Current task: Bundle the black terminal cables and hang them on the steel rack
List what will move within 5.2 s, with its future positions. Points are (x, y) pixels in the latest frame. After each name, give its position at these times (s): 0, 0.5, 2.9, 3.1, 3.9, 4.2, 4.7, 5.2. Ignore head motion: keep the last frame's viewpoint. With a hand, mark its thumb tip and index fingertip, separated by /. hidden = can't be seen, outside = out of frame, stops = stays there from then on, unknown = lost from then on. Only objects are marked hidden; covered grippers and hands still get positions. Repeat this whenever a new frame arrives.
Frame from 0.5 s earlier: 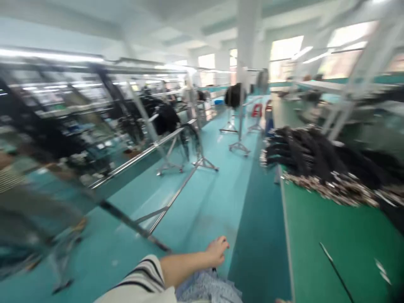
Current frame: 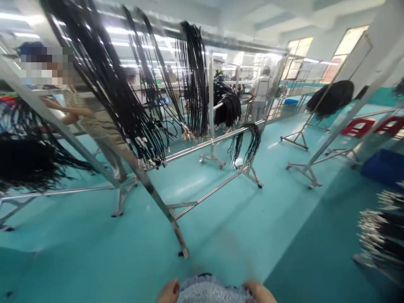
black terminal cable bundle: (249, 137) (249, 137) (287, 149) (282, 157) (276, 200) (305, 260) outside (276, 280)
left hand: (177, 294)/(182, 291) (239, 198)/(239, 197) (310, 118)/(308, 119) (309, 129)/(306, 131) (305, 177)/(298, 181) (368, 267)/(347, 255) outside outside
right hand: (254, 298)/(244, 287) (277, 187)/(274, 187) unknown

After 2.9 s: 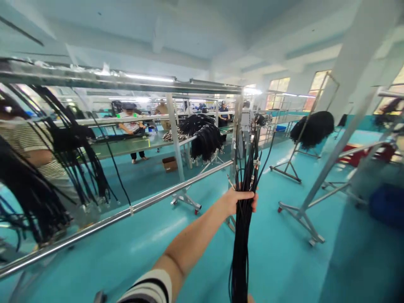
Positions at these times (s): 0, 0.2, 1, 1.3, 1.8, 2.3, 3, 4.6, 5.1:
black terminal cable bundle: (242, 227) (228, 256) outside hidden hidden hidden hidden hidden outside
left hand: (254, 195)/(256, 190) (241, 237)/(245, 230) unknown

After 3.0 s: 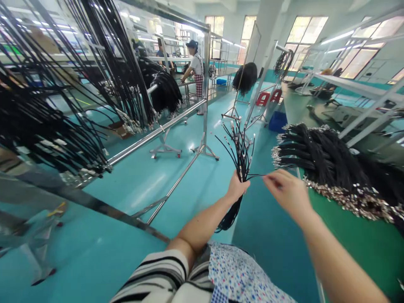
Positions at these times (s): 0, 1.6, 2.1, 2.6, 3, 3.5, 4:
black terminal cable bundle: (239, 189) (235, 214) (217, 205) (233, 196) (225, 201) (243, 217) (244, 206)
left hand: (250, 182)/(246, 173) (244, 225)/(238, 219) (220, 182)/(215, 188) (241, 205)/(235, 204) (234, 199)/(230, 199) (257, 217)/(248, 216) (257, 217)/(250, 214)
right hand: (267, 175)/(266, 174) (291, 173)/(289, 177) unknown

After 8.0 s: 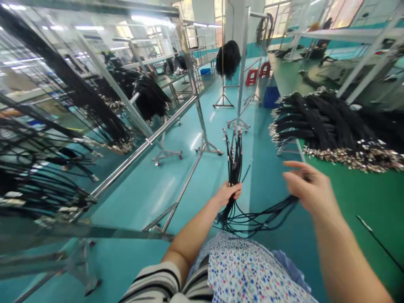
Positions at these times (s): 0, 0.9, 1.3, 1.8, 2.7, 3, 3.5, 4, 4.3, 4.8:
black terminal cable bundle: (233, 189) (254, 197) (257, 199) (258, 198) (261, 186) (264, 186) (261, 191) (266, 195) (271, 204) (267, 195)
left hand: (242, 183)/(236, 189) (252, 212)/(244, 212) (256, 213)/(249, 217) (265, 215)/(256, 217) (263, 184)/(261, 176) (262, 182)/(263, 181) (235, 145)/(233, 146) (262, 147)/(257, 149) (275, 179)/(280, 180) (269, 159)/(265, 171)

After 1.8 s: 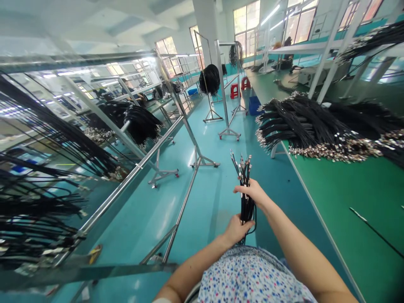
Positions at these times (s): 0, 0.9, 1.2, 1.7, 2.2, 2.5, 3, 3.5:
black terminal cable bundle: (246, 206) (243, 194) (246, 193) (246, 199) (249, 202) (251, 210) (247, 202) (250, 201)
left hand: (255, 223)/(247, 227) (245, 191)/(242, 184) (243, 189)/(245, 188) (206, 160)/(205, 161) (235, 157)/(233, 159) (248, 186)/(255, 185) (242, 167)/(242, 179) (235, 163)/(236, 173)
right hand: (235, 189)/(237, 183) (240, 174)/(245, 175) (239, 175)/(244, 177) (239, 187)/(241, 186) (238, 192)/(239, 187) (241, 206)/(238, 202) (239, 191)/(243, 179) (241, 184)/(239, 180)

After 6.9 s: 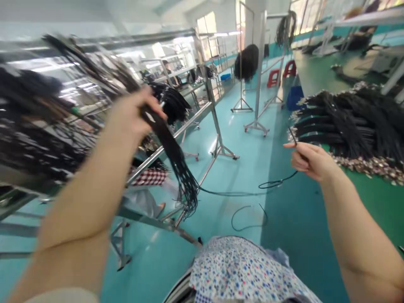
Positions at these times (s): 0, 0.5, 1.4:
black terminal cable bundle: (161, 130) (190, 183) (144, 181)
single black terminal cable: (268, 184) (232, 223) hidden
left hand: (157, 98)/(162, 102) (171, 136)/(174, 137) (116, 134)/(115, 143)
right hand: (296, 145)/(284, 146) (223, 214)/(224, 219) unknown

